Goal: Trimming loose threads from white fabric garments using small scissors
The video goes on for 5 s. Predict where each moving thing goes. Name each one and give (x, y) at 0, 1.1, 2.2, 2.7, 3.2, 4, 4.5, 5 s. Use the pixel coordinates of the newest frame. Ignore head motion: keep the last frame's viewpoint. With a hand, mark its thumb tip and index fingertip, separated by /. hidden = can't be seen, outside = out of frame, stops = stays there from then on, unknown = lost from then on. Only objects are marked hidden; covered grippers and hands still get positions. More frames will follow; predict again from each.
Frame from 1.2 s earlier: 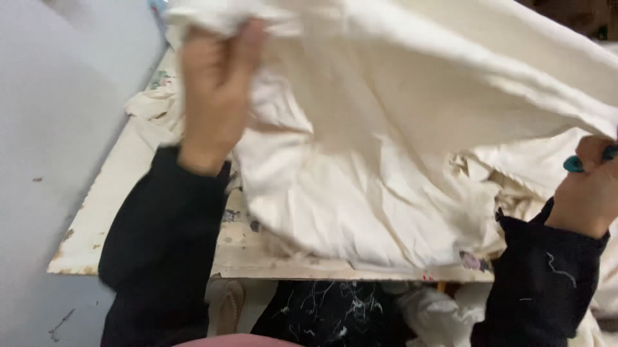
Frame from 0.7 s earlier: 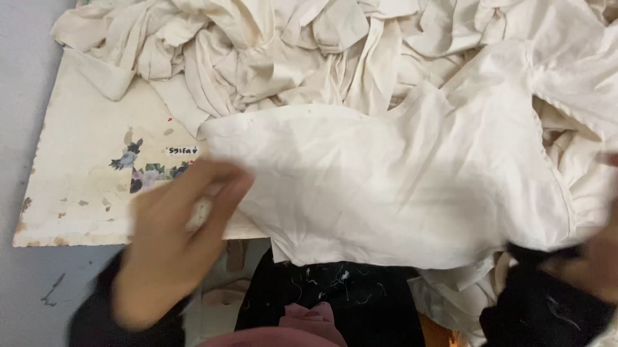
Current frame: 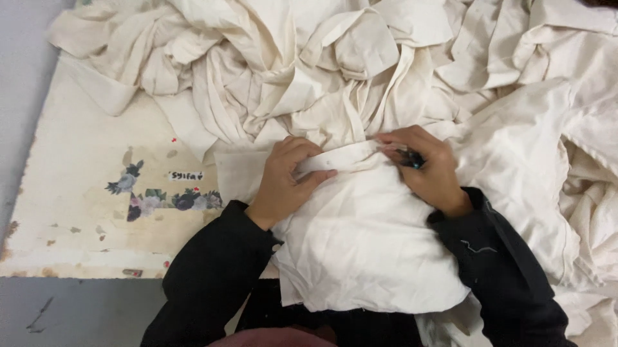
white fabric garment: (386, 222) (365, 210) (404, 213) (381, 252) (385, 234) (399, 234) (429, 247) (450, 256)
small teal-handled thread snips: (408, 157) (342, 164) (549, 106) (547, 181) (531, 258) (534, 338) outside (547, 345)
left hand: (336, 174)/(325, 166) (335, 176)/(329, 167) (292, 214)/(296, 165) (215, 134)/(191, 119) (63, 154)/(12, 135) (393, 241)/(382, 222) (500, 342)/(479, 283) (499, 322)/(485, 285)
right hand: (382, 154)/(376, 143) (341, 167)/(338, 161) (518, 96)/(514, 100) (508, 204)/(478, 159) (533, 237)/(536, 231) (473, 289)/(466, 295) (504, 330)/(497, 338) (526, 338)/(564, 341)

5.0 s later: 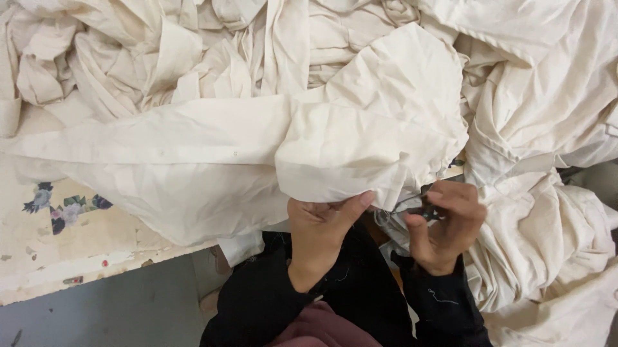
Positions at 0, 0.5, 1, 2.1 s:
white fabric garment: (299, 149) (298, 148) (297, 152) (293, 165)
small teal-handled thread snips: (425, 209) (406, 200) (432, 208) (421, 226)
left hand: (369, 198)/(354, 171) (371, 195)/(369, 191) (366, 195)/(349, 169) (345, 215)/(348, 207)
right hand: (409, 210)/(436, 200) (387, 204)/(402, 196) (401, 224)/(416, 189) (419, 261)/(414, 216)

